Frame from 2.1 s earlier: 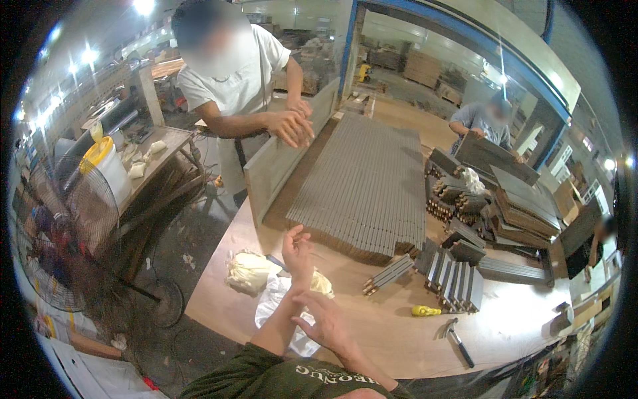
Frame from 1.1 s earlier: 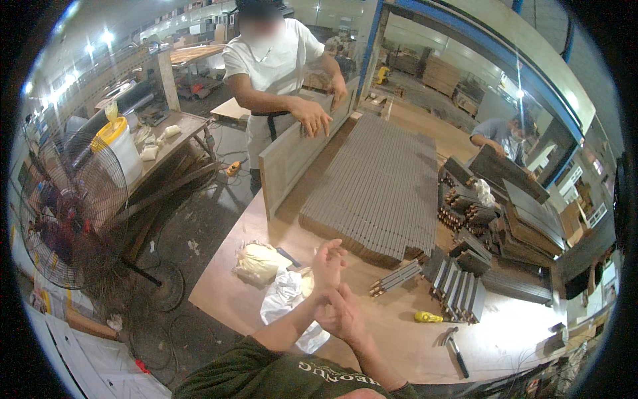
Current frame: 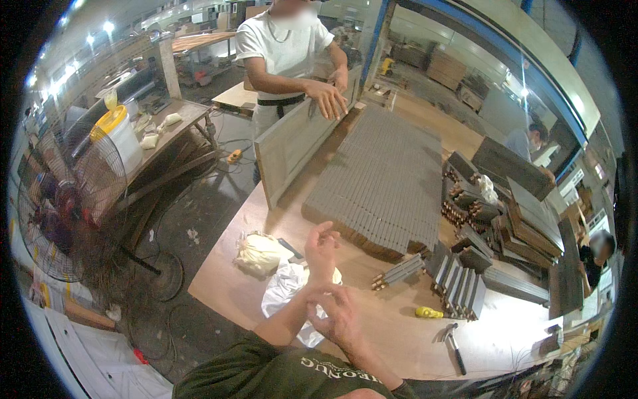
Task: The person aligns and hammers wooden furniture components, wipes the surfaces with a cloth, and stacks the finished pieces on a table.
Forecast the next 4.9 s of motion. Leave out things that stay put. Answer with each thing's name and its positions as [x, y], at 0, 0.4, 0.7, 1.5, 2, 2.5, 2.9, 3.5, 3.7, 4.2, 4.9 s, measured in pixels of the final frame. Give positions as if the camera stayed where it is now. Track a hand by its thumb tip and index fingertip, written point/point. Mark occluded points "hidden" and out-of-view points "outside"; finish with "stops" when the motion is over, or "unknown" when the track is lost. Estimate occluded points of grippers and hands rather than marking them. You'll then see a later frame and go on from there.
bundle of long grey wooden rails: [337, 158] [337, 158] [337, 158] [337, 158] [352, 157] [349, 151] [352, 146] [345, 189] [324, 257] outside hidden
left hand: [332, 238]/[333, 224] [331, 235]/[330, 222] [333, 234]/[332, 220] [327, 229]/[324, 216] [324, 223]/[331, 193] [334, 205]/[315, 169] [322, 205]/[314, 171] [303, 276]/[285, 221] [316, 392]/[274, 339] outside unknown
right hand: [313, 306]/[313, 299] [314, 300]/[322, 284] [311, 303]/[317, 289] [299, 320]/[300, 312] [351, 296]/[353, 295] [349, 298]/[352, 294] [350, 290]/[352, 287] [332, 241]/[301, 238] [339, 255]/[307, 244] [380, 338]/[355, 328] outside/[530, 396]

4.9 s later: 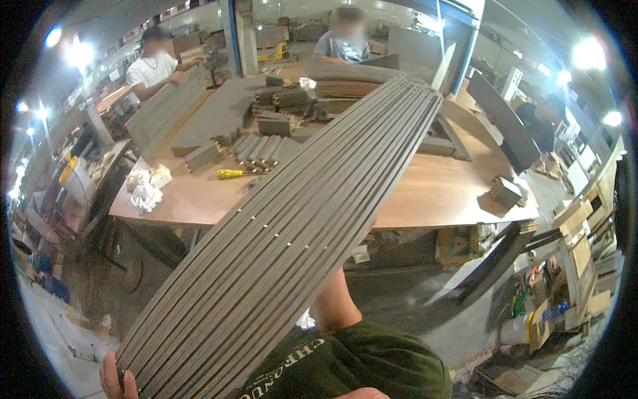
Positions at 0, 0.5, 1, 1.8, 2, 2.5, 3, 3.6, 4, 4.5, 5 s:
bundle of long grey wooden rails: [289, 227] [528, 251] [541, 261] [554, 216] [537, 179] [518, 135] [506, 131] [501, 131] [506, 130] [489, 129] [479, 130]
left hand: [149, 382]/[135, 359] outside outside [542, 312]/[527, 317] [556, 223]/[549, 211] [521, 172]/[506, 146] [498, 148]/[478, 140] [495, 147]/[476, 143] [496, 136]/[493, 139] [482, 132]/[482, 136] [469, 141]/[463, 141]
right hand: [366, 222]/[364, 196] [500, 227]/[496, 208] [531, 226]/[532, 210] [521, 194]/[517, 182] [506, 168]/[496, 159] [503, 165]/[491, 154] [506, 153]/[491, 147] [501, 159]/[492, 155] [503, 158]/[494, 159] [485, 140]/[478, 143] [480, 138]/[474, 136]

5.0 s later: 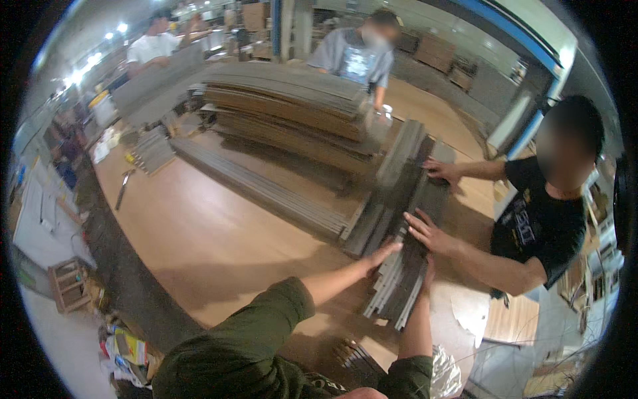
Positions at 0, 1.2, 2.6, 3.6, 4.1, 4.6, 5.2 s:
bundle of long grey wooden rails: [415, 234] [388, 217] hidden hidden hidden hidden hidden
left hand: [395, 242]/[397, 236] [219, 304]/[223, 300] [109, 179]/[111, 172] [135, 133]/[137, 120] [139, 132]/[143, 122] [137, 130]/[141, 118] [142, 123]/[144, 109]
right hand: [428, 248]/[420, 238] [314, 279]/[324, 260] [169, 189]/[176, 181] [127, 180]/[131, 177] [119, 173]/[121, 173] stops

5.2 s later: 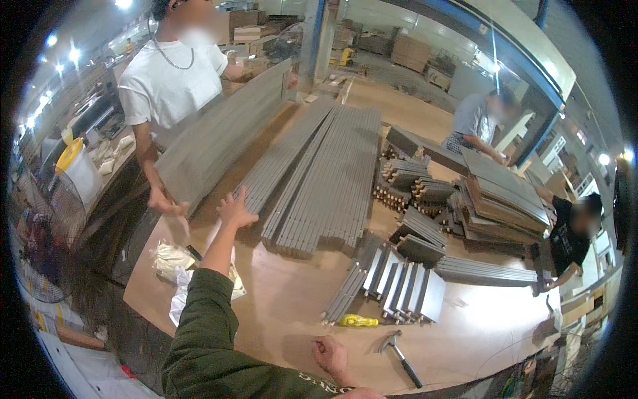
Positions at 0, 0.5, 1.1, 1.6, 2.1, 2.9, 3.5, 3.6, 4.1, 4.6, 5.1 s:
bundle of long grey wooden rails: [282, 158] [268, 166] [202, 330] [228, 332] [408, 347] [489, 316] [496, 303] [498, 304] [487, 303] [491, 286] [491, 276]
short grey wooden piece with dowels: [433, 297] [433, 297] [433, 297] [433, 297] [433, 297] [433, 297] [433, 297] [433, 297] [419, 307] [427, 300] [427, 300]
left hand: [256, 219]/[242, 187] [237, 245]/[221, 201] outside outside outside/[261, 394] [438, 363]/[457, 331] [444, 327]/[465, 299] [447, 322]/[465, 295] [421, 290]/[426, 280] [444, 350]/[448, 333] [445, 352]/[447, 336]
right hand: [315, 345]/[315, 341] [311, 339]/[312, 334] [237, 308]/[206, 302] [278, 312]/[245, 295] [439, 359]/[431, 334] [497, 318]/[496, 323] [497, 304]/[503, 308] [498, 306]/[506, 309] [500, 307]/[510, 309] [486, 304]/[498, 298] [482, 301]/[494, 288]

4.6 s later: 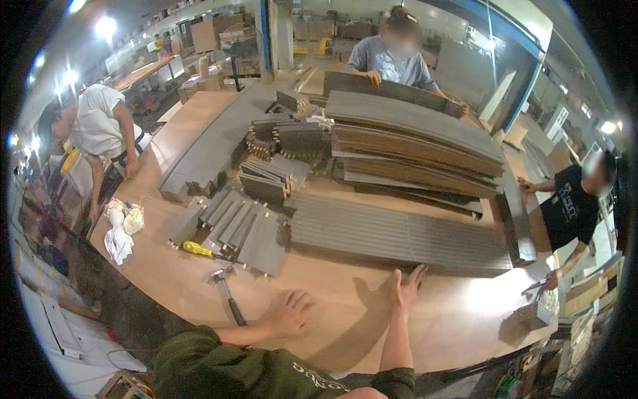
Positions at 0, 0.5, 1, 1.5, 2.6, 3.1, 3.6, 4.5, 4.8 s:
bundle of long grey wooden rails: [401, 246] [408, 226] stops
narrow bundle of long grey wooden rails: [204, 138] [204, 138] [204, 138] [205, 145] [193, 157] [167, 190] [154, 263] [172, 366] [245, 368]
left hand: [309, 317]/[313, 296] [316, 321]/[320, 301] [189, 232]/[184, 220] [180, 198]/[174, 179] [170, 221]/[160, 198] [164, 265]/[146, 242] [171, 350]/[144, 327] outside outside
right hand: [397, 272]/[423, 266] [394, 268]/[418, 253] [377, 299]/[397, 294] [335, 319]/[355, 315] [325, 314]/[346, 312] [325, 306]/[341, 298] [191, 347]/[192, 342] [179, 377]/[166, 376] [256, 394]/[231, 374]

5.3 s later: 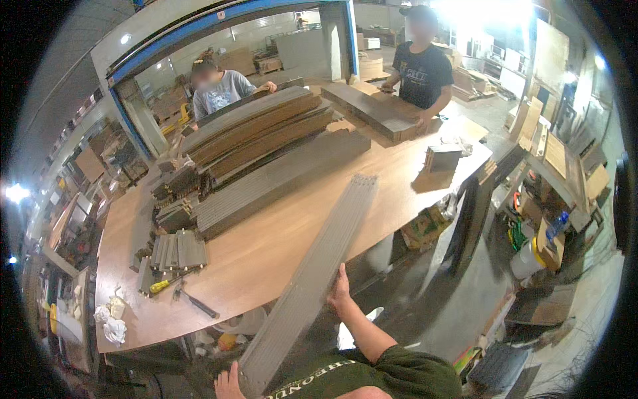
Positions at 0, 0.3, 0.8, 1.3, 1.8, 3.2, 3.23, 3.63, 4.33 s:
narrow bundle of long grey wooden rails: [314, 281] [334, 237] [318, 207] [304, 201] [310, 200] stops
short grey wooden piece with dowels: [194, 248] [194, 248] [194, 248] [194, 248] [194, 248] [236, 238] [230, 239] [214, 252] [214, 252]
left hand: [259, 391]/[230, 359] [263, 322]/[251, 284] [241, 258]/[234, 224] [240, 245]/[232, 214] [227, 255]/[202, 246] [225, 253]/[240, 237] [220, 251]/[236, 238] [329, 226]/[326, 226] [322, 260]/[306, 258]
right hand: [344, 263]/[328, 265] [352, 224]/[370, 214] [321, 230]/[331, 204] [315, 230]/[324, 203] [318, 223]/[323, 205] [365, 217]/[369, 208] [376, 214]/[381, 204] [425, 174]/[428, 170] [381, 204]/[382, 202]

